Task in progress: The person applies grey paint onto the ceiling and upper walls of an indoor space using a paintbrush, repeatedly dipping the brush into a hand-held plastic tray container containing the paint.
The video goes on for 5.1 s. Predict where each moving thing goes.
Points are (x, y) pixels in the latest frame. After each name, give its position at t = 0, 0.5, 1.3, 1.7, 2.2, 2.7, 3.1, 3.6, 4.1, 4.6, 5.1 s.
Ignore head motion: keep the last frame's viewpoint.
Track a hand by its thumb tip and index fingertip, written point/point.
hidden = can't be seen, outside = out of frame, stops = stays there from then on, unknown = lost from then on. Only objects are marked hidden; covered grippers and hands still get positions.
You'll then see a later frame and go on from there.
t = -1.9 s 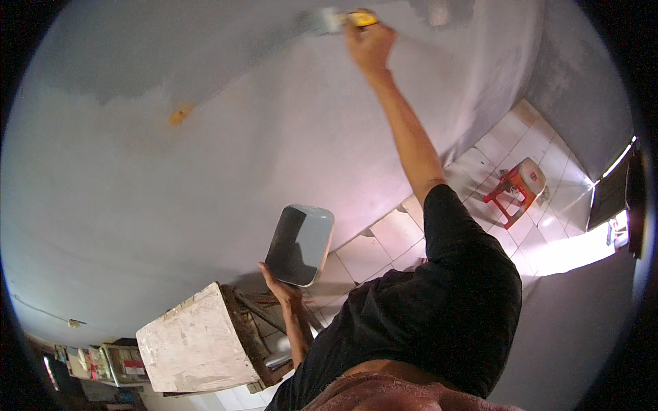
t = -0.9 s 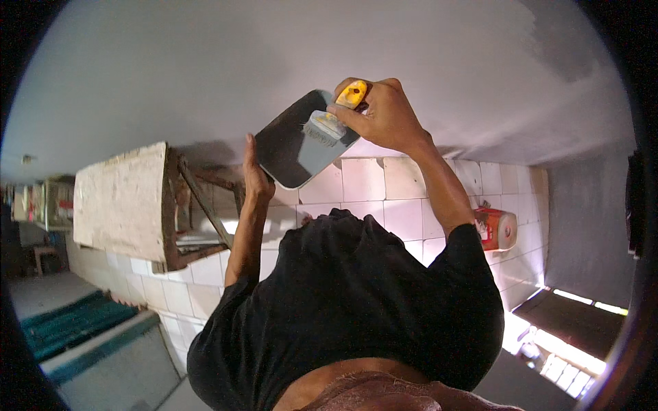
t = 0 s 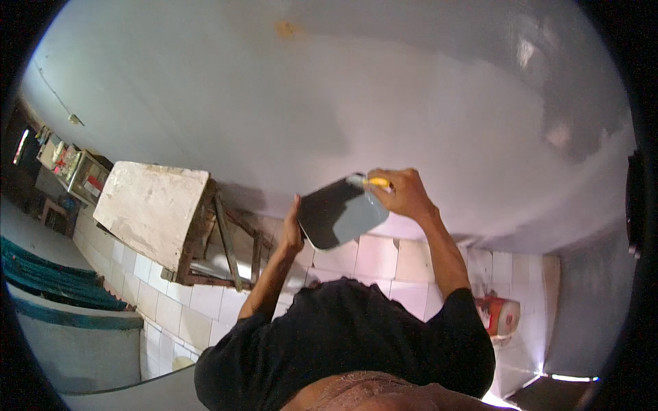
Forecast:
yellow-handled paintbrush: (368, 182) (387, 187) (403, 185) (398, 188) (362, 213) (413, 200) (441, 204) (420, 228) (470, 201) (516, 138) (558, 140)
plastic paint tray: (342, 212) (347, 209) (354, 207) (349, 206) (358, 202) (369, 212) (389, 213) (414, 210) (413, 212) (406, 210) (380, 207)
left hand: (293, 195)/(315, 195) (299, 191)/(320, 193) (307, 188)/(330, 191) (306, 188)/(329, 190) (316, 181)/(336, 185) (329, 180)/(348, 188) (352, 183)/(370, 190) (377, 184)/(391, 190) (376, 186)/(388, 190) (368, 188)/(385, 192) (339, 193)/(357, 192)
right hand: (368, 185)/(370, 178) (388, 193)/(394, 184) (401, 182)/(407, 181) (395, 193)/(402, 191) (360, 212)/(370, 207) (409, 201)/(417, 199) (436, 208)/(443, 206) (420, 231)/(427, 224) (470, 199)/(472, 198) (522, 143)/(523, 140) (557, 140)/(559, 142)

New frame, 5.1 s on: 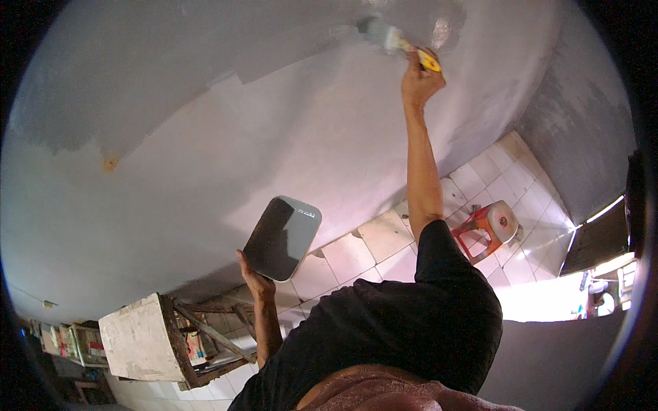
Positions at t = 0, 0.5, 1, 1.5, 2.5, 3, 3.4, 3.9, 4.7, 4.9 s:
yellow-handled paintbrush: (404, 46) (217, 101) (327, 60) (233, 98) (234, 109) (125, 167) (369, 52) (294, 208) (298, 198) (301, 203)
plastic paint tray: (282, 238) (268, 244) (269, 250) (248, 266) (234, 276) (230, 271) (242, 260) (281, 243) (288, 238) (289, 235)
left hand: (238, 253)/(256, 239) (227, 257)/(247, 245) (225, 264)/(243, 251) (207, 281)/(226, 267) (198, 288)/(215, 276) (192, 281)/(208, 268) (205, 271)/(222, 260) (238, 253)/(256, 241) (248, 246)/(265, 235) (249, 244)/(265, 233)
right hand: (403, 48)/(407, 47) (225, 105)/(228, 94) (319, 68)/(327, 60) (239, 103)/(242, 100) (223, 116)/(227, 111) (133, 170)/(131, 160) (362, 51)/(368, 50) (295, 202)/(300, 194) (296, 203)/(301, 195) (296, 209)/(301, 200)

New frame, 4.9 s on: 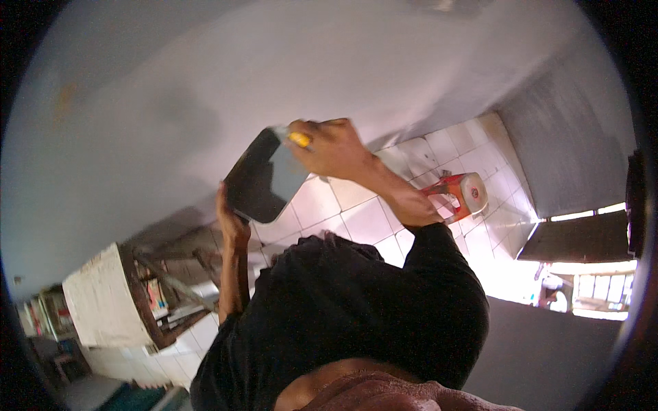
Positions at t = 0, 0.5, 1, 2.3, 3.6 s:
yellow-handled paintbrush: (293, 137) (267, 158) (294, 155) (407, 11) (272, 34)
plastic paint tray: (266, 175) (270, 180) (271, 171) (255, 176) (236, 193)
left hand: (220, 184)/(239, 172) (224, 178)/(247, 170) (221, 177)/(243, 168) (210, 191)/(230, 175) (191, 215)/(209, 197)
right hand: (286, 144)/(294, 134) (268, 163)/(271, 151) (294, 160)/(298, 148) (403, 18)/(411, 16) (283, 39)/(288, 32)

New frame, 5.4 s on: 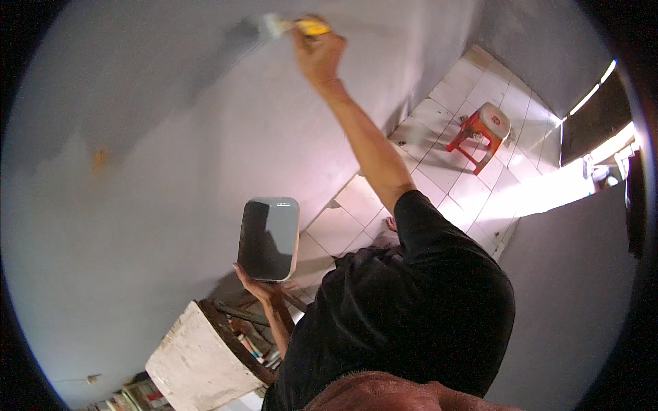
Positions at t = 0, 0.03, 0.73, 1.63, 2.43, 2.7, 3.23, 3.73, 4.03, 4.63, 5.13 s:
yellow-handled paintbrush: (294, 26) (302, 24) (265, 210) (263, 180) (230, 221) (239, 227) (223, 194) (192, 121) (217, 97) (181, 129) (130, 232)
plastic paint tray: (268, 238) (268, 240) (272, 234) (277, 223) (260, 235) (254, 236) (255, 243) (243, 263) (238, 274) (232, 281) (230, 285)
left hand: (234, 265)/(247, 247) (235, 265)/(247, 248) (240, 261)/(252, 242) (244, 255)/(257, 236) (222, 257)/(235, 240) (221, 259)/(233, 244) (219, 266)/(232, 249) (213, 287)/(225, 268) (211, 297)/(223, 277) (207, 305)/(216, 286) (206, 310)/(217, 291)
right hand: (290, 28)/(296, 23) (296, 28)/(302, 24) (260, 214)/(271, 201) (265, 188)/(263, 180) (239, 222)/(230, 214) (244, 231)/(241, 222) (221, 201)/(221, 191) (198, 123)/(201, 114) (222, 111)/(225, 95) (181, 140)/(184, 129) (138, 232)/(131, 224)

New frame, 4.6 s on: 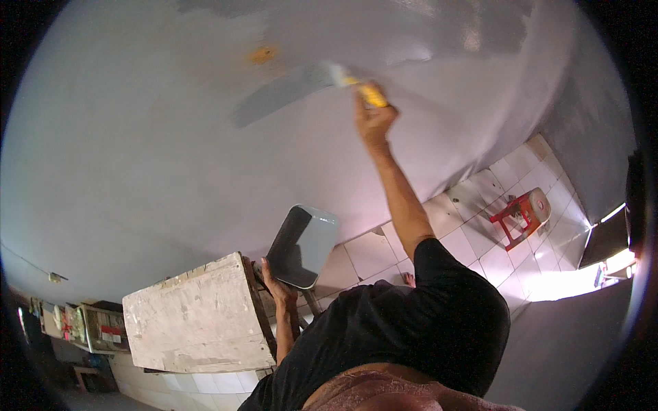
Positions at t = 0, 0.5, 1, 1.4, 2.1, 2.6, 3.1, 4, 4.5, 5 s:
yellow-handled paintbrush: (356, 84) (244, 141) (443, 65) (302, 112) (302, 224) (310, 214) (319, 203) (318, 209) (361, 105) (274, 83)
plastic paint tray: (302, 247) (297, 250) (302, 247) (302, 247) (304, 239) (311, 238) (314, 234) (314, 228) (311, 234) (296, 242)
left hand: (262, 260)/(280, 246) (260, 265)/(278, 251) (264, 260)/(281, 248) (266, 259)/(284, 247) (264, 249)/(281, 240) (268, 247)/(286, 238) (270, 242)/(287, 232) (270, 234)/(288, 225) (267, 245)/(283, 235) (254, 255)/(272, 243)
right hand: (350, 92)/(357, 86) (252, 147)/(252, 134) (441, 67)/(445, 66) (314, 122)/(316, 108) (298, 223)/(307, 216) (309, 214)/(313, 205) (325, 210)/(317, 199) (326, 213)/(321, 200) (366, 111)/(371, 102) (286, 91)/(290, 83)

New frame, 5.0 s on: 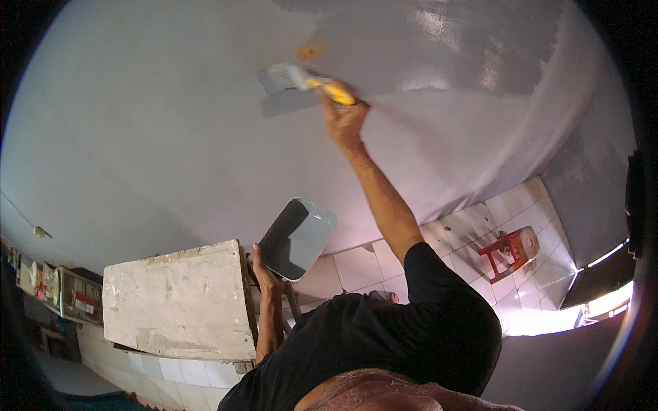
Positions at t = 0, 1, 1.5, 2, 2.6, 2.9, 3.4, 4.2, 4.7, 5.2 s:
yellow-handled paintbrush: (313, 82) (418, 67) (257, 72) (296, 43) (401, 26) (205, 66) (384, 139) (456, 196) (469, 186) (476, 176)
plastic paint tray: (297, 238) (289, 244) (288, 245) (288, 245) (284, 248) (281, 248) (306, 244) (417, 227) (436, 214) (442, 201)
left hand: (255, 244)/(274, 236) (247, 250)/(268, 240) (243, 252)/(262, 241) (245, 253)/(262, 242) (241, 258)/(256, 245) (242, 257)/(258, 246) (267, 247)/(281, 238) (382, 223)/(393, 219) (405, 210)/(411, 207) (413, 190)/(420, 191)
right hand: (322, 91)/(327, 85) (410, 67)/(416, 65) (258, 82)/(264, 73) (286, 52)/(296, 47) (395, 24)/(400, 22) (206, 75)/(211, 70) (393, 136)/(393, 134) (455, 194)/(456, 192) (473, 179)/(473, 179) (475, 175)/(478, 171)

